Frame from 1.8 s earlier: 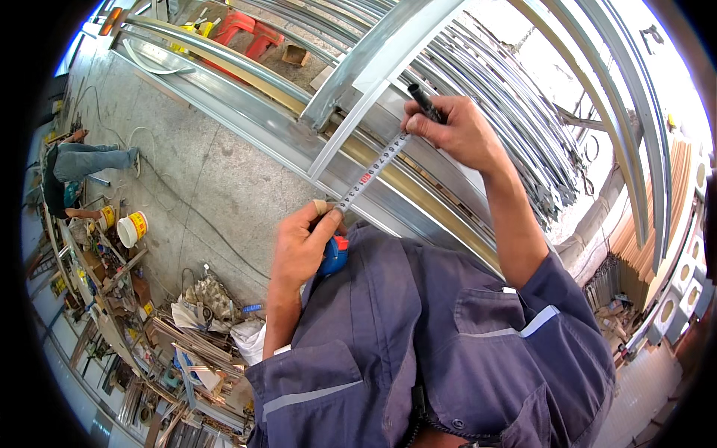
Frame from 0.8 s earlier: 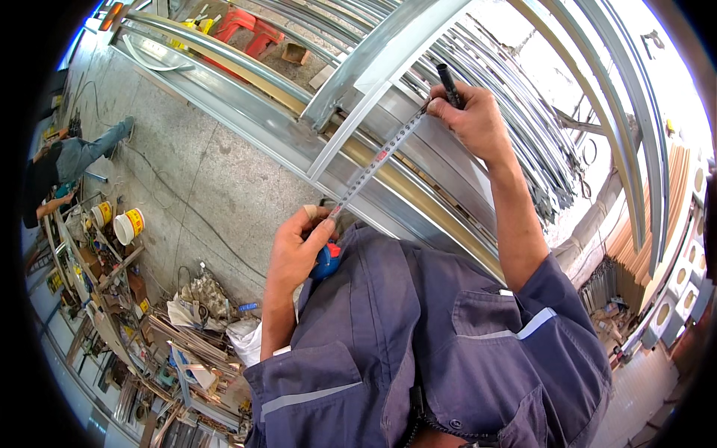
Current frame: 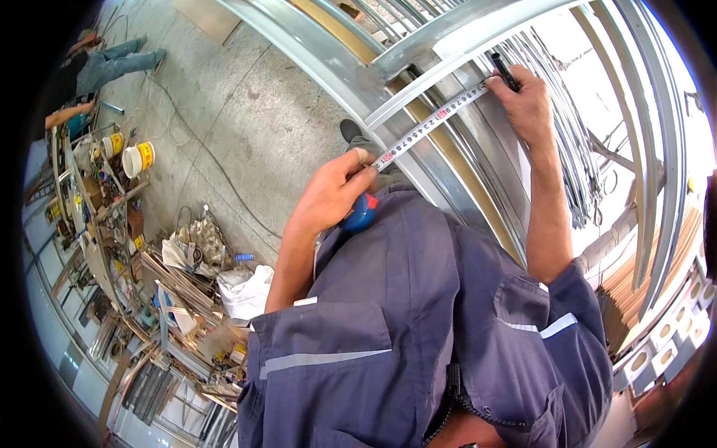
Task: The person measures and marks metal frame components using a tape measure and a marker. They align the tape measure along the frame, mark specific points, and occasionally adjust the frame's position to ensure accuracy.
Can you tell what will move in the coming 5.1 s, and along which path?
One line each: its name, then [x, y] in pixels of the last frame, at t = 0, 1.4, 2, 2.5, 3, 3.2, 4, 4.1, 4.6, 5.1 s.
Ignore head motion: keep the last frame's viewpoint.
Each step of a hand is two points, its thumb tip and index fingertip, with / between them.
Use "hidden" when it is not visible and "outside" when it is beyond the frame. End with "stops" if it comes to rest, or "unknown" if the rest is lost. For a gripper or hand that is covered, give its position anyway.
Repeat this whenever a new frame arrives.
blue and red tape measure: [360, 214] [368, 200] [361, 203] [363, 202] [361, 203] [360, 204] [362, 203] [365, 202] stops
black marker pen: [505, 73] [527, 74] [520, 70] [524, 72] [524, 73] [520, 70] stops
left hand: [371, 173]/[373, 174] [384, 160]/[385, 171] [380, 162]/[383, 168] [381, 162]/[385, 169] [379, 163]/[385, 169] [379, 163]/[385, 169] [382, 163]/[386, 170] stops
right hand: [490, 79]/[497, 79] [503, 76]/[504, 73] [498, 77]/[500, 75] [501, 77]/[501, 78] [500, 78]/[502, 79] [499, 77]/[500, 77] [500, 75]/[502, 76] stops

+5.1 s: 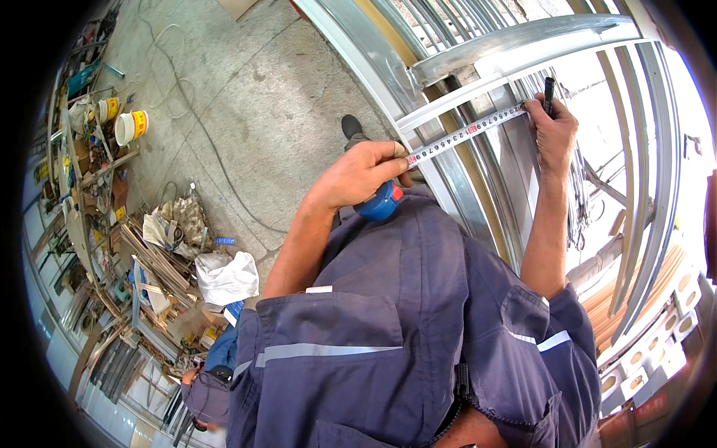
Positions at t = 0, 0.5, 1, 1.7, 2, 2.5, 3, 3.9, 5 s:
blue and red tape measure: [381, 202] [377, 204] [375, 205] [377, 204] [379, 204] [383, 202] [382, 202] [381, 200] [399, 177]
black marker pen: [549, 96] [546, 99] [546, 99] [547, 97] [550, 96] [552, 96] [552, 97] [549, 115] [544, 124]
left hand: [405, 165]/[408, 175] [402, 165]/[403, 175] [402, 166]/[406, 175] [403, 167]/[405, 175] [405, 165]/[407, 175] [407, 166]/[410, 176] [408, 166]/[409, 177] [394, 180]/[395, 190] [383, 190]/[387, 199]
right hand: [530, 101]/[531, 99] [527, 101]/[528, 100] [528, 102]/[527, 103] [529, 101]/[529, 100] [529, 100]/[529, 99] [532, 100]/[533, 99] [532, 101]/[533, 99] [527, 113]/[523, 115] [520, 121]/[523, 119]

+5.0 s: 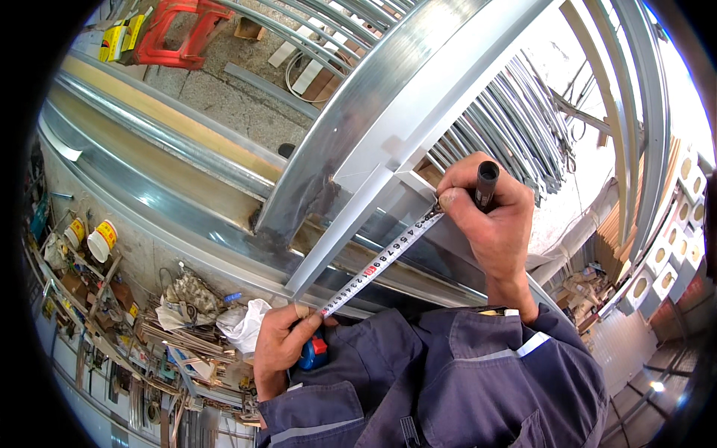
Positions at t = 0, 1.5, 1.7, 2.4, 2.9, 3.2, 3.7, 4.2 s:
blue and red tape measure: [314, 352] [325, 336] [328, 327] [332, 313] [320, 314] [310, 321] [310, 340] [374, 358]
black marker pen: [485, 186] [506, 138] [502, 133] [502, 121] [496, 128] [556, 278] [441, 344] [429, 357]
left hand: [318, 316]/[327, 319] [328, 303]/[338, 304] [327, 300]/[339, 301] [329, 299]/[340, 297] [323, 288]/[333, 283] [324, 293]/[331, 290] [347, 321]/[345, 318] [408, 346]/[401, 343]
right hand: [446, 194]/[448, 192] [467, 152]/[464, 143] [467, 147]/[463, 140] [468, 137]/[466, 129] [469, 145]/[469, 135] [547, 266]/[532, 258] [429, 341]/[425, 338] [427, 358]/[425, 350]

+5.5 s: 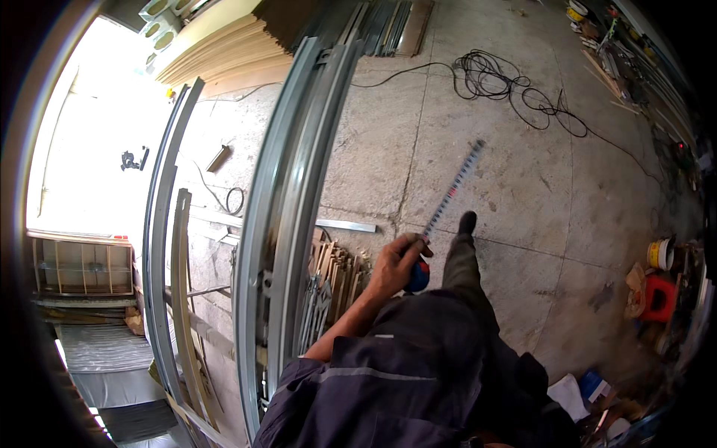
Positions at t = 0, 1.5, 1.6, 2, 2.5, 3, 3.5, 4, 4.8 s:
blue and red tape measure: [417, 274] [352, 51] [353, 62] [363, 69] stops
black marker pen: hidden [390, 4] [358, 4] [317, 39] [326, 56] stops
left hand: [421, 244]/[427, 248] [328, 57]/[330, 58] [330, 71]/[331, 72] [345, 83]/[344, 84] stops
right hand: [505, 373]/[510, 376] [386, 5]/[391, 12] [355, 8]/[358, 13] [322, 42]/[321, 50] [334, 59]/[332, 66] stops

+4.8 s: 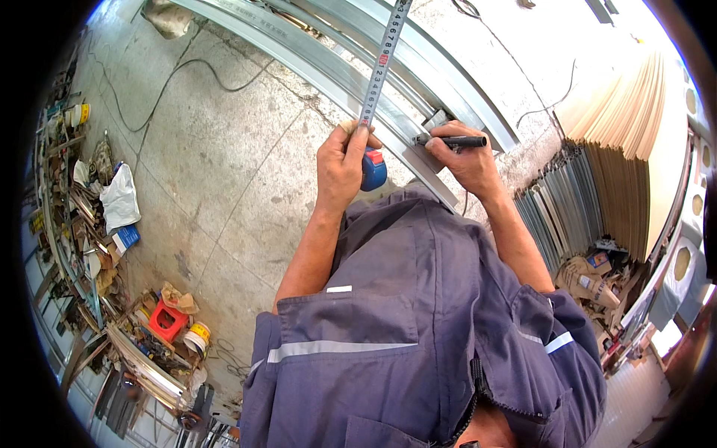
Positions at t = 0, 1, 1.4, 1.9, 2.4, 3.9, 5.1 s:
blue and red tape measure: [373, 169] [534, 161] [585, 120] [589, 41] [591, 29] stops
black marker pen: [455, 141] [576, 166] [599, 148] [615, 128] [618, 61] [612, 18] outside
left hand: [362, 130]/[371, 130] [529, 117]/[529, 121] [585, 90]/[583, 95] [589, 25]/[586, 29] [587, 14]/[586, 18] [592, 9]/[588, 13] [592, 10]/[584, 10]
right hand: [432, 142]/[432, 138] [570, 156]/[564, 161] [594, 141]/[588, 142] [612, 122]/[607, 120] [616, 58]/[610, 57] [608, 17]/[603, 15] outside

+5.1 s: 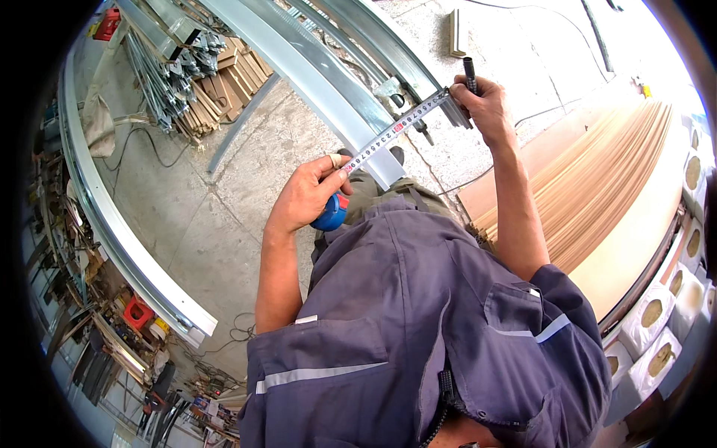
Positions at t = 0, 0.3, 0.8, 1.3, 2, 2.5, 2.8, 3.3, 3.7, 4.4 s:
blue and red tape measure: [332, 212] [338, 207] [340, 206] [336, 207] [337, 205] [340, 208] [346, 208] [348, 208] [346, 208] [332, 216]
black marker pen: [470, 78] [472, 79] [474, 87] [473, 90] [474, 91] [479, 87] [486, 83] [488, 82] [487, 84] [485, 99]
left hand: [344, 173]/[351, 163] [350, 167]/[356, 169] [349, 167]/[352, 178] [349, 167]/[350, 182] [349, 167]/[350, 184] [352, 168]/[355, 182] [355, 167]/[358, 180] [357, 165]/[360, 179] [355, 166]/[355, 182] [339, 180]/[342, 191]
right hand: [453, 86]/[453, 84] [454, 88]/[454, 88] [454, 92]/[454, 91] [454, 95]/[456, 97] [457, 95]/[458, 101] [459, 92]/[460, 91] [464, 90]/[466, 88] [466, 89]/[468, 88] [466, 92]/[465, 89] [465, 100]/[459, 98]

